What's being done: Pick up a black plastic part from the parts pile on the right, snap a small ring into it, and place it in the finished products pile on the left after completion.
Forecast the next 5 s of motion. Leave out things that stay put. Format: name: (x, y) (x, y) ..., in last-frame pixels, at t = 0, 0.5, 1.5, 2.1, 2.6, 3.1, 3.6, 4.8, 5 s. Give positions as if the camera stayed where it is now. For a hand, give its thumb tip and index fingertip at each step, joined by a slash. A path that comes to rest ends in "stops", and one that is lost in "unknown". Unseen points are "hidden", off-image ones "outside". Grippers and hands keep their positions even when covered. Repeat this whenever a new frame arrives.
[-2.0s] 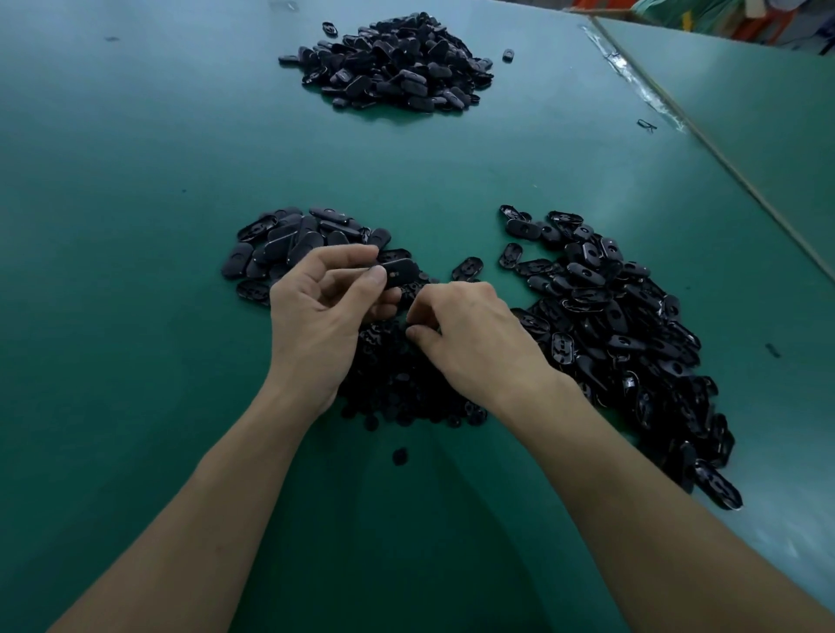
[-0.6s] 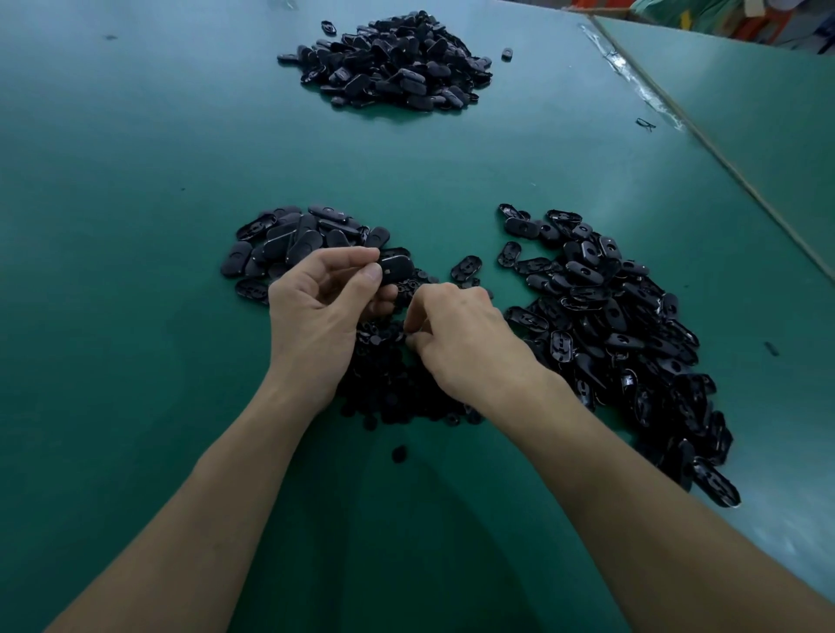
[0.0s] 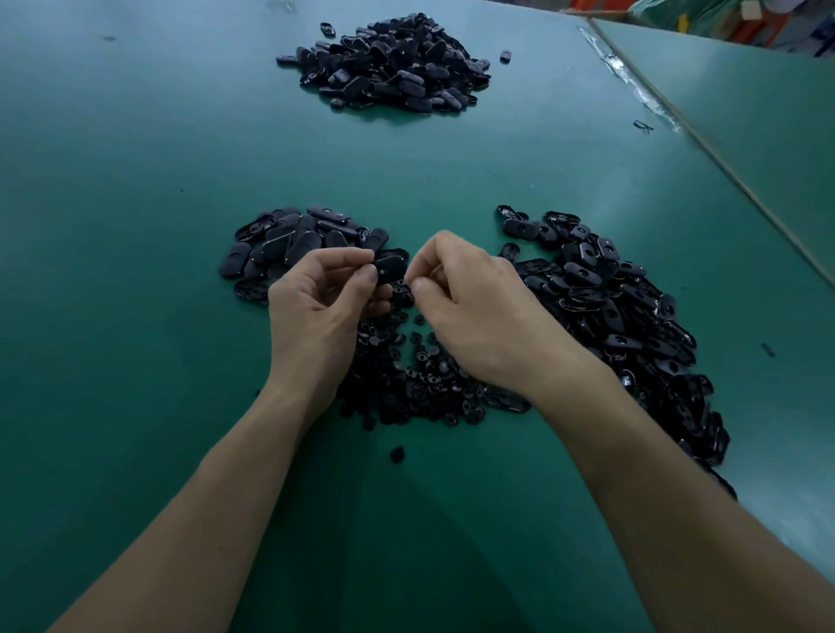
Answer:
black oval plastic part: (386, 269) (393, 276) (398, 280) (394, 281) (399, 279) (404, 278) (400, 282) hidden hidden
black oval plastic part: (509, 252) (509, 252) (509, 252) (509, 252) (509, 252) hidden hidden (496, 261) (491, 264)
left hand: (371, 268)/(374, 258) (383, 278)/(385, 267) (398, 297)/(397, 278) (397, 294)/(400, 275) (395, 278)/(393, 271) (392, 283)/(393, 271) (401, 292)/(401, 273) (353, 268)/(300, 220) (368, 273)/(341, 213)
right hand: (418, 274)/(409, 286) (417, 276)/(391, 271) (413, 278)/(415, 263) (412, 280)/(404, 274) (409, 281)/(391, 278) (403, 287)/(392, 269) (411, 286)/(402, 275) (500, 278)/(503, 265) (495, 267)/(505, 271)

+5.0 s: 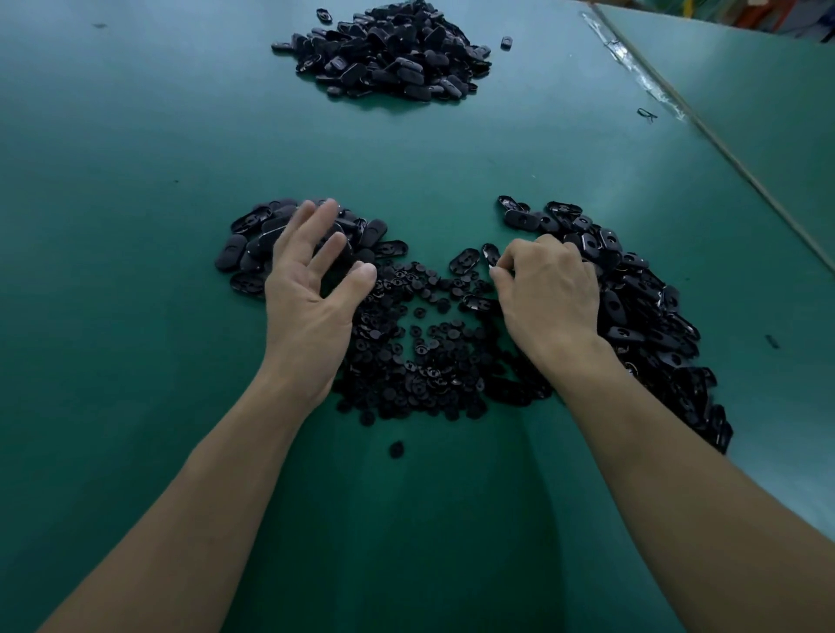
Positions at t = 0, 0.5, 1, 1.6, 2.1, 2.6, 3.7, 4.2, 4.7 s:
black oval plastic part: (492, 256) (408, 268) (411, 263) (389, 257) (389, 256) (386, 258) (391, 269) (396, 273) (395, 275)
small black ring: hidden hidden hidden hidden hidden (422, 273) (398, 272) hidden hidden
left hand: (367, 265)/(338, 204) (391, 267)/(391, 245) (392, 268)/(402, 263) (368, 254)/(377, 246) (368, 254)/(373, 245) (368, 255)/(370, 248) (385, 275)/(381, 262) (399, 281)/(394, 268) (400, 285)/(393, 271)
right hand: (496, 259)/(506, 262) (420, 250)/(415, 261) (404, 271)/(405, 257) (406, 293)/(409, 288) (387, 323)/(380, 320) (426, 264)/(425, 275) (410, 266)/(396, 258) (414, 261)/(403, 259) (417, 264)/(398, 256)

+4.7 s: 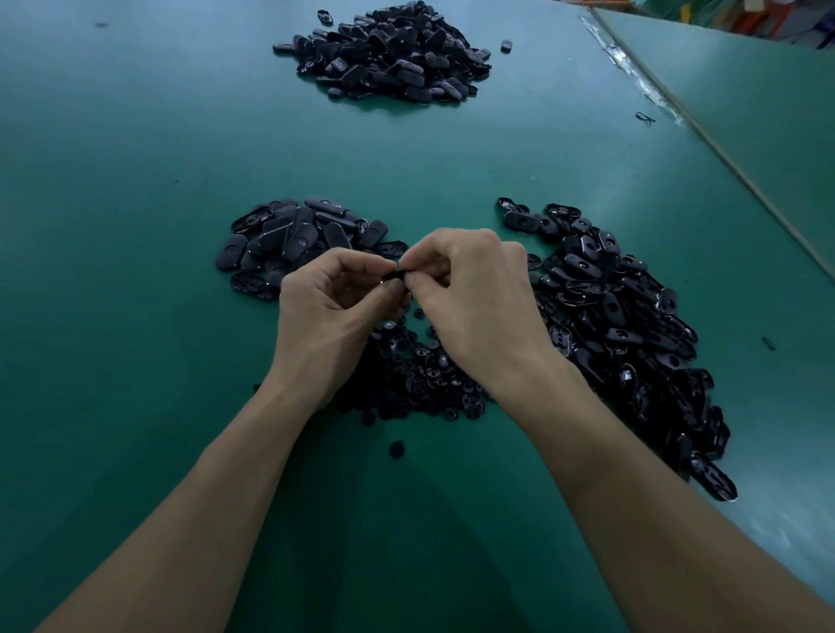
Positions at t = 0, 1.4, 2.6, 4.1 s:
black oval plastic part: (395, 275) (393, 268) (381, 265) hidden
left hand: (400, 285)/(394, 272) (393, 280)/(387, 260) (380, 268)/(373, 249) (384, 270)/(388, 256)
right hand: (418, 265)/(399, 257) (408, 272)/(395, 253) (420, 267)/(411, 239) (496, 264)/(504, 263)

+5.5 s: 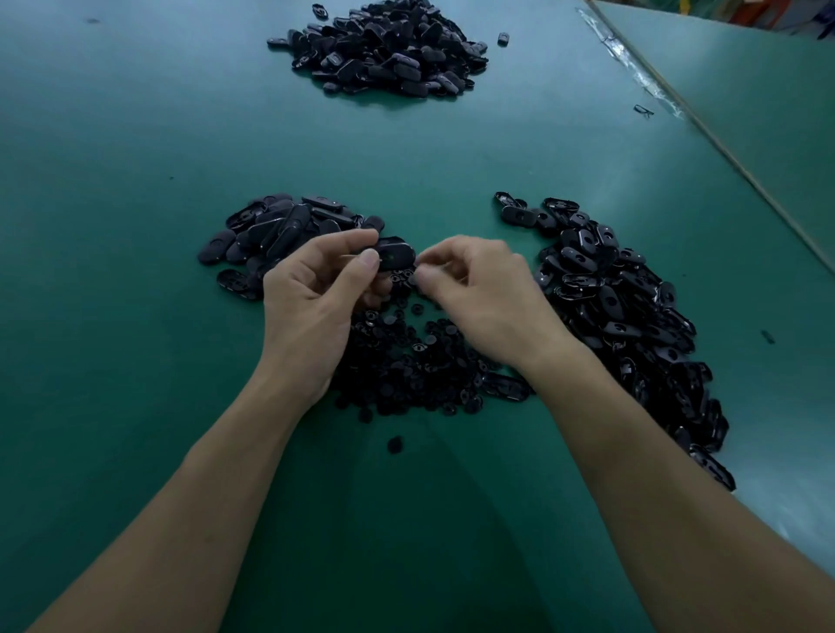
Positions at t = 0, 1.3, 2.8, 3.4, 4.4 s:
left hand: (373, 253)/(377, 234) (376, 258)/(376, 244) (387, 273)/(386, 259) (388, 273)/(381, 257) (398, 282)/(392, 258)
right hand: (415, 266)/(412, 267) (421, 292)/(399, 290) (407, 257)/(397, 255) (405, 266)/(383, 256) (406, 273)/(406, 269)

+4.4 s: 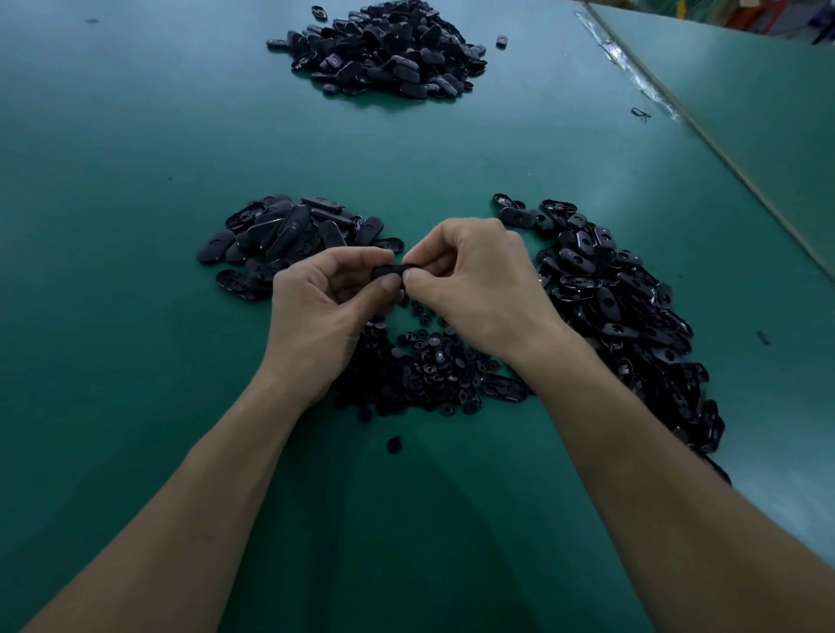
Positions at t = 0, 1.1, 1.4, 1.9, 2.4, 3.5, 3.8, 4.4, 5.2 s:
black oval plastic part: (394, 270) (380, 260) (333, 229) hidden hidden hidden hidden hidden hidden
black oval plastic part: hidden hidden hidden hidden (450, 251) (390, 259) stops
left hand: (398, 283)/(392, 258) (367, 258)/(368, 247) (337, 250)/(321, 217) (341, 256)/(288, 211) (373, 253)/(377, 249) stops
right hand: (406, 273)/(406, 270) (458, 262)/(447, 243) (496, 287)/(497, 265) (489, 269)/(489, 255) (450, 256)/(457, 258) (411, 267)/(409, 263) (402, 331)/(431, 305) (415, 320)/(422, 306) (419, 284)/(404, 282)

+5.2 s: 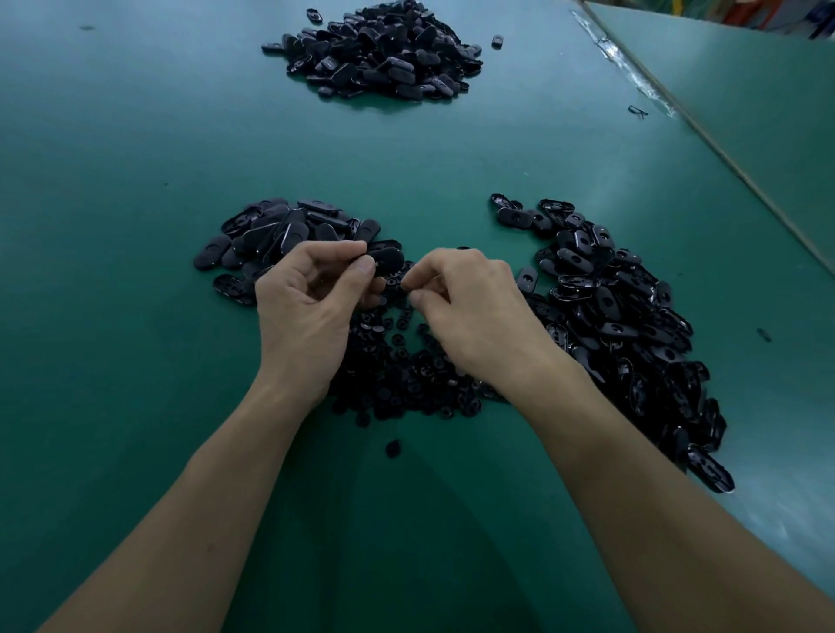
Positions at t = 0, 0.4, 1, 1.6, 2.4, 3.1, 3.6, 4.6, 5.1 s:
black oval plastic part: (381, 260) (380, 260) (390, 270) (393, 273) (383, 274) (389, 277) (366, 255) hidden hidden
black oval plastic part: hidden hidden hidden hidden hidden hidden hidden (456, 269) (433, 242)
small black ring: (406, 291) (398, 306) (397, 272) hidden hidden hidden hidden hidden hidden
left hand: (369, 261)/(367, 251) (368, 261)/(365, 250) (382, 276)/(381, 261) (387, 283)/(388, 268) (391, 280)/(383, 259) (394, 287)/(392, 265) (353, 261)/(357, 245) (364, 262)/(364, 245) (392, 275)/(379, 240)
right hand: (416, 286)/(401, 284) (404, 298)/(402, 314) (404, 275)/(399, 263) (405, 281)/(395, 274) (401, 271)/(387, 249) (404, 283)/(397, 273) (462, 266)/(440, 244) (441, 261)/(455, 266) (451, 216)/(440, 231)

